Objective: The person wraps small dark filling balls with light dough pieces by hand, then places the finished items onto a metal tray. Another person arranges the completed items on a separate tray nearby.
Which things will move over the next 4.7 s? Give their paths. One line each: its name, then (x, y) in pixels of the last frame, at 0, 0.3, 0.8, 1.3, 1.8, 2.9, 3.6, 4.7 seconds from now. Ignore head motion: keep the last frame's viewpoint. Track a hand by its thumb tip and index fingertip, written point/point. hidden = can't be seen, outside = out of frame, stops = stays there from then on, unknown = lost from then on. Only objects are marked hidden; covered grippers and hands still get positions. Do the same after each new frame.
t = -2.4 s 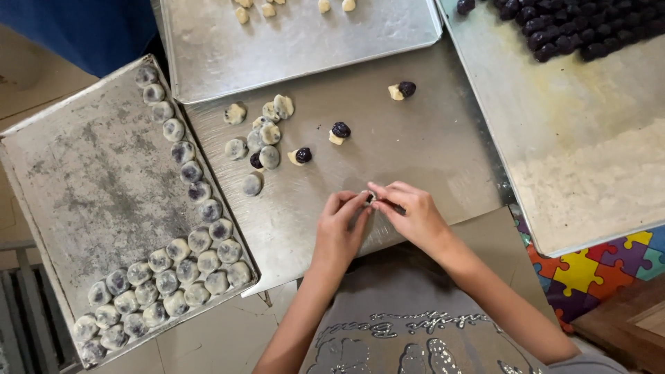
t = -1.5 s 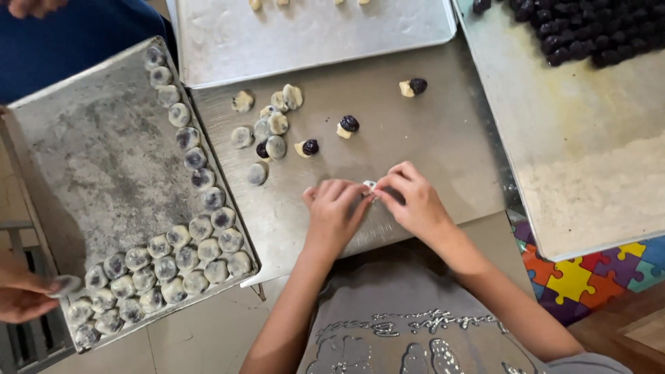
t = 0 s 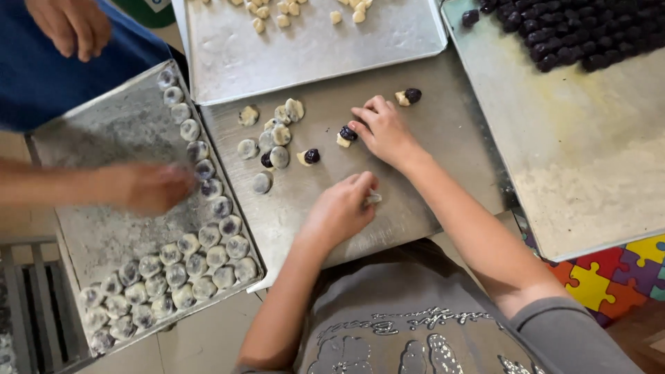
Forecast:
dough piece with dark filling: (373, 197) (272, 158) (256, 165) (256, 165) (256, 165) (256, 165) hidden hidden
dough piece with dark filling: (346, 136) (343, 140) (341, 148) (373, 192) (377, 202) (380, 199) (380, 214) (375, 208)
left hand: (370, 208)/(369, 190) (335, 202)/(324, 175) (323, 187)/(321, 168) (360, 199)/(370, 181) (375, 213)/(373, 194) (369, 204)/(370, 194) (378, 218)/(376, 207) (373, 210)/(372, 200)
right hand: (351, 126)/(355, 113) (347, 141)/(350, 131) (337, 160)/(335, 139) (372, 202)/(363, 177) (379, 206)/(381, 188) (386, 203)/(385, 185) (381, 211)/(380, 204) (383, 216)/(379, 209)

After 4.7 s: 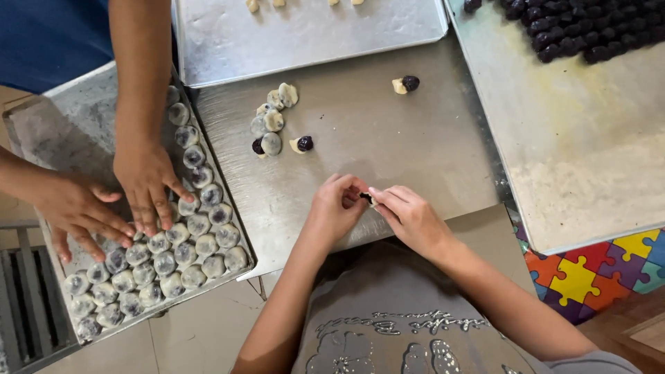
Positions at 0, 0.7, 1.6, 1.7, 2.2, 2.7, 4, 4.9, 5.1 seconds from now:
dough piece with dark filling: (368, 198) (368, 195) (367, 197) (368, 198) (372, 198) hidden (270, 135) (249, 134) (249, 134)
dough piece with dark filling: (406, 84) (406, 84) (406, 84) (406, 84) (406, 84) (406, 84) (401, 90) (395, 89) (399, 99)
left hand: (366, 201)/(365, 190) (374, 210)/(364, 186) (366, 199)/(357, 185) (368, 199)/(358, 188) (369, 202)/(365, 200) (375, 207)/(371, 193) (315, 181)/(298, 151) (339, 186)/(345, 171) (345, 188)/(350, 171)
right hand: (376, 207)/(371, 199) (379, 203)/(369, 186) (373, 199)/(368, 193) (374, 199)/(371, 195) (375, 200)/(375, 200) (366, 201)/(397, 208) (404, 89)/(400, 79) (391, 98)/(399, 89) (397, 111)/(397, 84)

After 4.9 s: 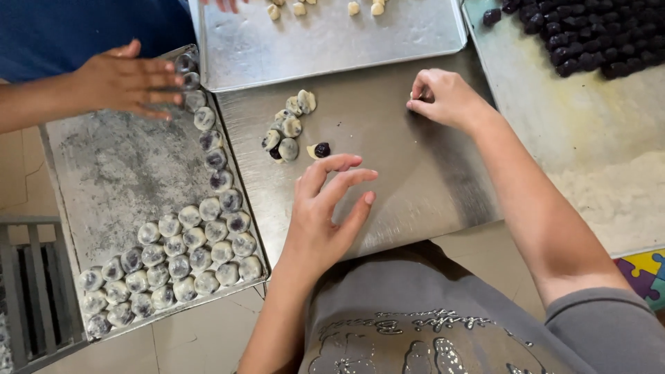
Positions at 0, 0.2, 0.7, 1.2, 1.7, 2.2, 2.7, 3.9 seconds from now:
dough piece with dark filling: (415, 99) (418, 109) (388, 161) (397, 178) (397, 176) (397, 180) (392, 204) (391, 198)
left hand: (368, 194)/(374, 180) (372, 196)/(378, 180) (372, 173)/(378, 149) (391, 184)/(396, 161) (389, 181)/(398, 165) (394, 186)/(396, 170) (386, 201)/(388, 194) (385, 206)/(381, 190)
right hand: (410, 108)/(418, 99) (415, 120)/(416, 94) (394, 171)/(392, 139) (399, 187)/(394, 165) (402, 188)/(399, 163) (402, 185)/(402, 170) (394, 201)/(390, 193) (400, 211)/(401, 200)

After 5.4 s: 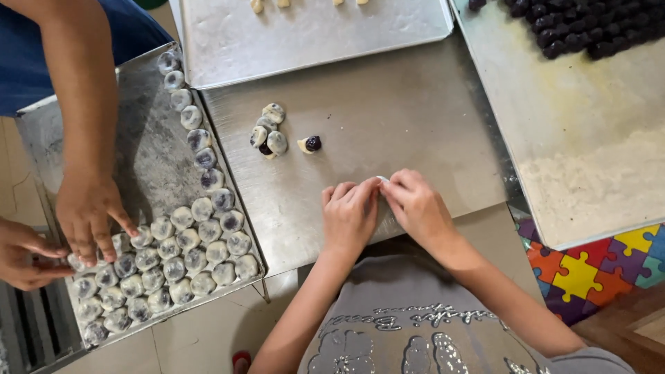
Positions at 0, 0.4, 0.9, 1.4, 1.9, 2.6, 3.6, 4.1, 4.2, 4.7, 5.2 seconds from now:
dough piece with dark filling: (380, 181) (380, 189) (383, 187) (381, 190) (339, 118) (326, 113) stops
dough piece with dark filling: (310, 144) (310, 144) (310, 144) (310, 147) (310, 149) (364, 166) (396, 165) (407, 165) (406, 166) (397, 184) (394, 176)
left hand: (374, 193)/(381, 185) (385, 206)/(377, 173) (380, 181)/(372, 164) (322, 140)/(312, 133) (317, 152)/(300, 147) (366, 177)/(362, 159) (391, 176)/(387, 151) (399, 174)/(400, 157) (400, 173)/(398, 155) (396, 191)/(395, 177) (392, 182)/(387, 167)
right hand: (385, 193)/(386, 195) (390, 182)/(413, 190) (379, 193)/(413, 197) (386, 195)/(376, 183) (354, 140)/(353, 137) (371, 170)/(363, 148) (403, 166)/(396, 145) (406, 175)/(404, 152) (407, 174)/(403, 154) (398, 185)/(397, 176) (404, 186)/(404, 175)

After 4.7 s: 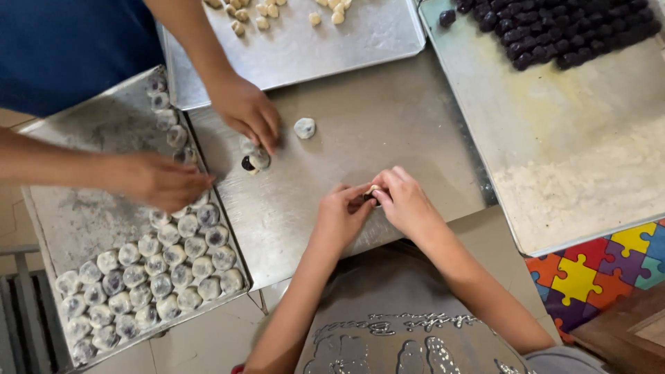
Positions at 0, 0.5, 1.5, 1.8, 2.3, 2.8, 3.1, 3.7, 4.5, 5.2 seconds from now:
dough piece with dark filling: (374, 194) (370, 187) (374, 182) (375, 181) (376, 181) (378, 178) (373, 183) (379, 182) (255, 103) (255, 103)
left hand: (373, 202)/(372, 188) (369, 193)/(363, 179) (373, 189)/(372, 176) (374, 187)/(373, 179) (372, 184)/(373, 177) (371, 186)/(373, 180) (366, 180)/(364, 170) (369, 177)/(373, 164) (244, 147)/(243, 142) (258, 179)/(250, 172)
right hand: (376, 195)/(375, 187) (381, 196)/(379, 186) (381, 186)/(374, 179) (379, 184)/(375, 179) (384, 185)/(374, 174) (381, 183)/(382, 176) (385, 173)/(389, 173) (373, 186)/(406, 194) (375, 154)/(398, 182) (374, 153)/(398, 183)

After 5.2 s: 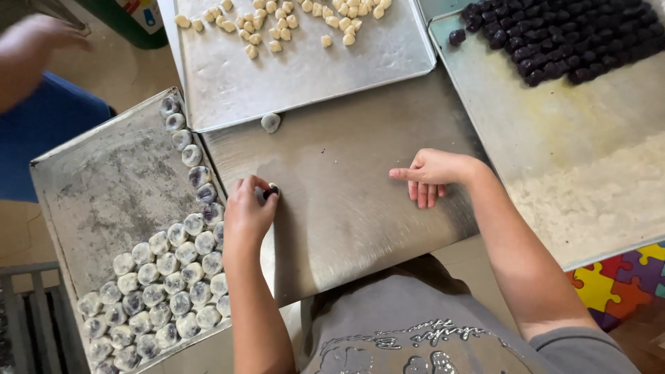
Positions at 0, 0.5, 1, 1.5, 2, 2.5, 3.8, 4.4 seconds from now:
dough piece with dark filling: (270, 191) (352, 200) (330, 212) (348, 232) (353, 240) (377, 229) (380, 217) (383, 221)
left hand: (275, 198)/(267, 191) (345, 206)/(347, 185) (337, 222)/(330, 206) (350, 239)/(348, 224) (353, 241)/(352, 233) (377, 232)/(371, 223) (380, 224)/(372, 210) (382, 225)/(364, 206)
right hand: (390, 172)/(415, 200) (359, 200)/(354, 183) (338, 215)/(325, 197) (358, 233)/(351, 220) (359, 239)/(352, 229) (386, 238)/(377, 224) (389, 225)/(381, 214) (388, 223)/(381, 216)

